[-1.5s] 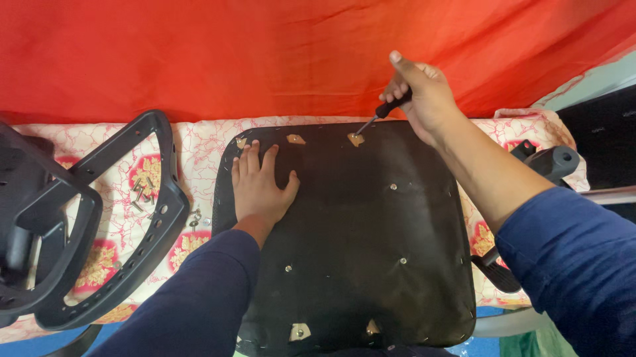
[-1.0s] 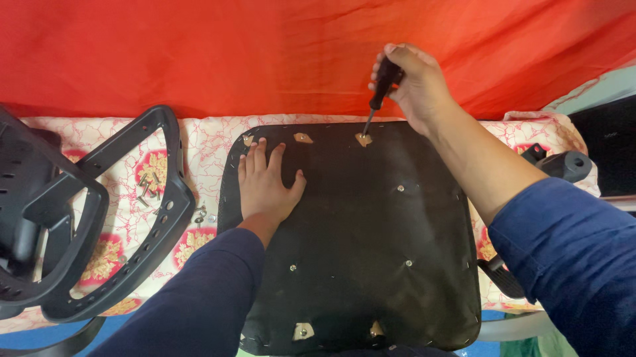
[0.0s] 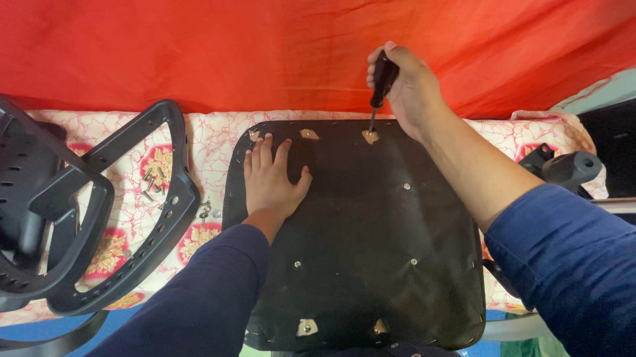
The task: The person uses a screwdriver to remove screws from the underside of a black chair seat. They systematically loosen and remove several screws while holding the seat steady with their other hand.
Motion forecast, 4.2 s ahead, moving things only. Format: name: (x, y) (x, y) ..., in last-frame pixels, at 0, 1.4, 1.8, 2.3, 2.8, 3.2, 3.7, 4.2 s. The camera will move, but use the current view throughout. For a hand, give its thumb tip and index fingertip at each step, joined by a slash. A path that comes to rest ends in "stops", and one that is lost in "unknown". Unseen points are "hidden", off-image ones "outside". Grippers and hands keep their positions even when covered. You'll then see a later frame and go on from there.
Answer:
black-handled screwdriver: (380, 92) (379, 99) (386, 95) (392, 102) (383, 103) (376, 101) (382, 102) (383, 102)
right hand: (393, 45)/(376, 61) (389, 53)/(391, 63) (405, 42)/(389, 55) (407, 54)/(406, 63) (390, 42)/(399, 73) (391, 57)/(384, 64) (386, 56)/(389, 58) (389, 45)/(391, 80)

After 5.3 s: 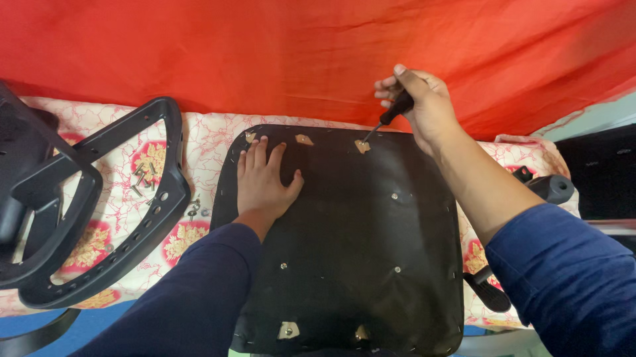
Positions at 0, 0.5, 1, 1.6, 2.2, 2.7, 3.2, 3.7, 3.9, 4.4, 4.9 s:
black-handled screwdriver: (390, 115) (389, 113) (378, 116) (378, 116) (370, 107) (371, 108) (361, 111) (358, 115) (380, 118) (391, 146) (366, 210)
left hand: (297, 173)/(281, 143) (297, 173)/(280, 144) (297, 174)/(280, 143) (297, 173)/(280, 143) (297, 173)/(280, 143) (296, 174)/(280, 144) (296, 172)/(278, 143) (295, 183)/(275, 143) (296, 191)/(279, 144) (296, 197)/(287, 145) (297, 245)/(280, 180)
right hand: (402, 68)/(392, 85) (418, 71)/(406, 82) (380, 74)/(392, 87) (380, 61)/(387, 92) (378, 64)/(384, 75) (382, 62)/(372, 75) (375, 73)/(363, 89) (374, 81)/(361, 93) (417, 87)/(399, 95) (425, 146)/(407, 140) (374, 261)/(364, 233)

